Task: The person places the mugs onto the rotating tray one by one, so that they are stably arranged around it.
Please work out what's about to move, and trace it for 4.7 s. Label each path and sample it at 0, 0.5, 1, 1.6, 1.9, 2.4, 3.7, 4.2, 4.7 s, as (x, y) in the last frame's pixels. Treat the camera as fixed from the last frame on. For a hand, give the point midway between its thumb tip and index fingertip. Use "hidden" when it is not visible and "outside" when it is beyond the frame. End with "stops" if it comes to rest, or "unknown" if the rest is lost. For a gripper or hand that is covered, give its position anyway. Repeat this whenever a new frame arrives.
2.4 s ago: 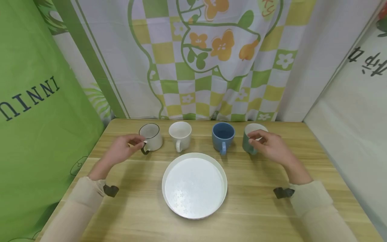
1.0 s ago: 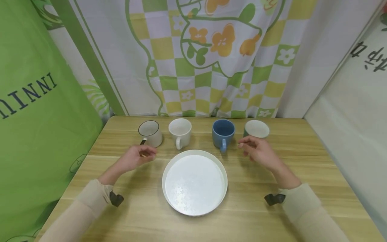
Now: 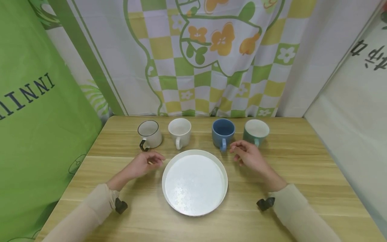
right hand: (234, 147) (233, 145) (231, 144) (229, 145) (228, 145) (226, 145) (225, 144) (226, 145) (227, 147)

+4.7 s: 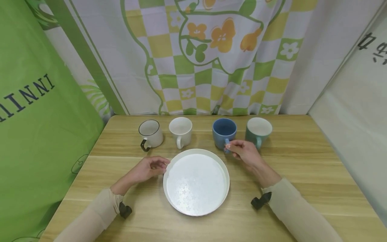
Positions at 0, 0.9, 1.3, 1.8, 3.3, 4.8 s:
blue mug: (224, 132) (224, 135) (222, 138) (220, 142) (208, 154) (207, 155)
right hand: (229, 146) (229, 150) (229, 154) (229, 159) (219, 171) (221, 169)

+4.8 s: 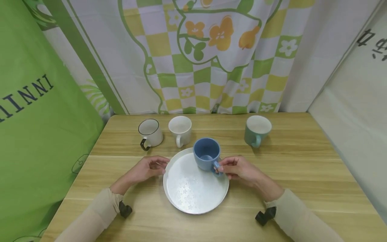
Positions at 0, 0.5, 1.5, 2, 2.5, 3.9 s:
blue mug: (207, 154) (206, 154) (204, 153) (202, 152) (200, 151) (195, 151)
right hand: (221, 168) (225, 162) (230, 158) (233, 157) (237, 155) (252, 150)

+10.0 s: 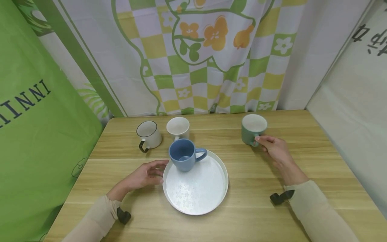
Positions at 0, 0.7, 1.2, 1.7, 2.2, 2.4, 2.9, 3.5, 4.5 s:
teal mug with white interior: (254, 129) (252, 130) (249, 132) (246, 133) (242, 134) (241, 134) (238, 136) (233, 139) (223, 145)
right hand: (257, 139) (256, 139) (255, 141) (252, 143) (251, 145) (250, 146) (248, 148) (245, 151) (237, 159)

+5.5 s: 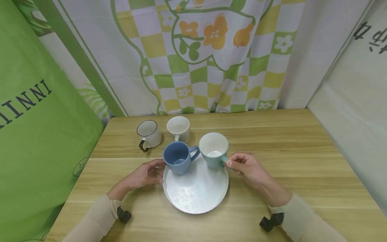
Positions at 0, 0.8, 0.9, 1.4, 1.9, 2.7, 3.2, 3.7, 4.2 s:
teal mug with white interior: (214, 149) (208, 154) stops
left hand: (169, 171) (169, 171) (169, 171) (169, 171) (169, 171) (169, 172) (168, 169) (166, 165) (161, 160)

